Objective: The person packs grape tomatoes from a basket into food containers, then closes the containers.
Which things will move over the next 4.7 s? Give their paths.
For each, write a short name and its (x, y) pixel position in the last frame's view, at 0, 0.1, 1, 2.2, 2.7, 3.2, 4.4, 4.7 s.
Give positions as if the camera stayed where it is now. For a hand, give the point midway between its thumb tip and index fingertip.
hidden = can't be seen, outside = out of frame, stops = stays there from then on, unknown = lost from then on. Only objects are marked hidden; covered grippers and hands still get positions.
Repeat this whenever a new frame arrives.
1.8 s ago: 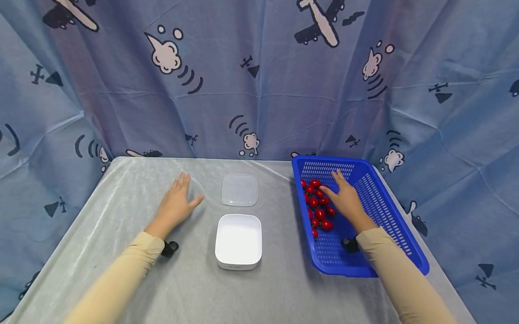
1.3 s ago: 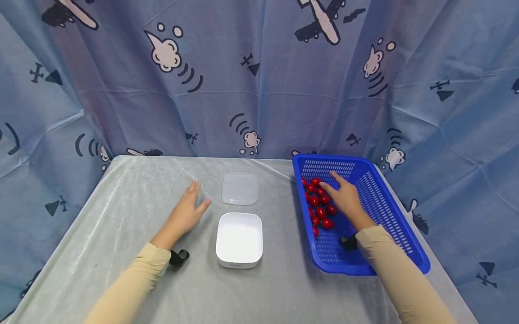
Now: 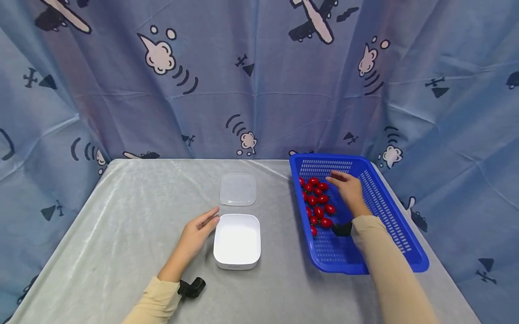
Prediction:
red grape tomato: (324, 187) (324, 187) (324, 187) (323, 187) (324, 183) (316, 172) (277, 192) (257, 204)
right hand: (339, 174) (340, 174) (335, 177) (328, 182) (332, 179) (325, 168) (287, 187) (266, 201)

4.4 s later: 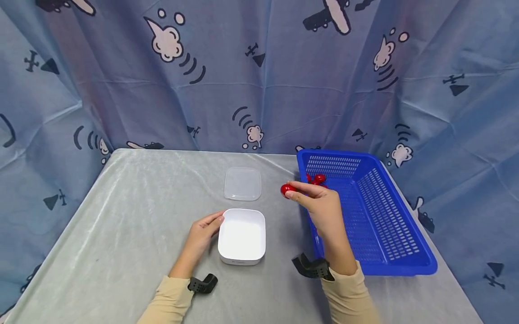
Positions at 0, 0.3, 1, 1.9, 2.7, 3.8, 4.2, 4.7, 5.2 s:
red grape tomato: (287, 190) (266, 201) (238, 217) (232, 223) (230, 224) (230, 228) stops
right hand: (298, 185) (275, 198) (246, 214) (237, 220) (237, 222) (239, 218) (283, 183) (329, 171) (335, 176)

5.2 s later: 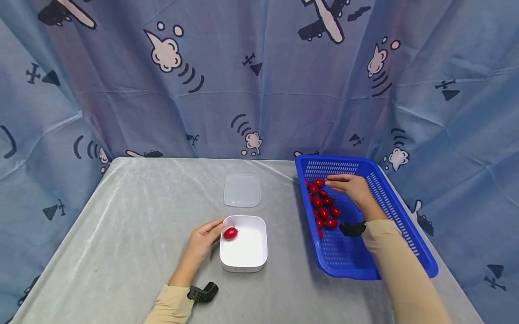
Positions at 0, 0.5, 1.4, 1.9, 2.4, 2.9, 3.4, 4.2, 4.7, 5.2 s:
red grape tomato: (323, 193) (323, 193) (322, 193) (325, 185) (314, 180) (308, 181) (288, 187) (254, 210) (240, 223) (239, 225)
right hand: (333, 180) (333, 182) (329, 190) (331, 182) (322, 177) (317, 177) (297, 184) (264, 206) (248, 220) (247, 223)

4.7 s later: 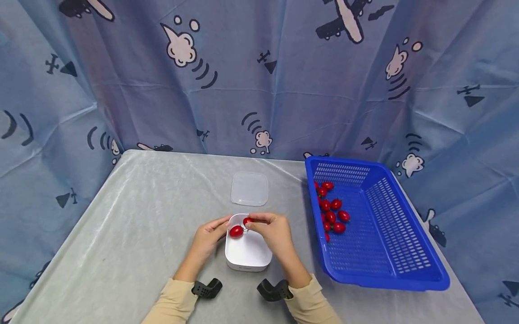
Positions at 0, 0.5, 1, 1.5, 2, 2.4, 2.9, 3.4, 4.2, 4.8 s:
red grape tomato: (248, 222) (247, 224) (247, 223) (241, 227) stops
right hand: (256, 220) (254, 223) (254, 223) (249, 224) (248, 225) (247, 226) (279, 198) (332, 169) (343, 172) (340, 175)

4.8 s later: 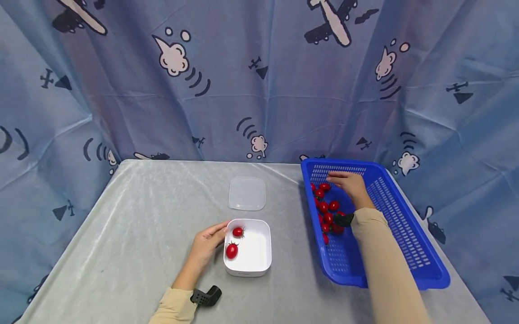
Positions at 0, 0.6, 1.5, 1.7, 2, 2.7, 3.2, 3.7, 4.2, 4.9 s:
red grape tomato: (324, 187) (324, 186) (323, 178) (324, 174) (319, 172) (281, 190) (261, 212) (247, 223) (237, 235) (232, 241)
right hand: (336, 176) (333, 179) (334, 172) (335, 168) (329, 166) (294, 184) (272, 207) (257, 218) (244, 230) (240, 238)

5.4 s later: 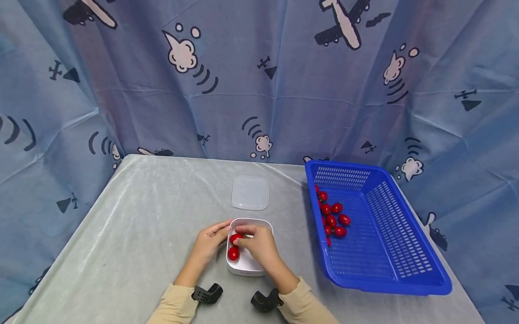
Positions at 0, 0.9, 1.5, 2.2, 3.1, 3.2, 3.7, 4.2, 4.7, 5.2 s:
red grape tomato: (323, 196) (323, 196) (323, 196) (323, 196) (323, 196) (323, 196) (323, 196) (322, 196) (332, 178) (322, 173)
right hand: (244, 236) (259, 213) (321, 164) (341, 165) unknown

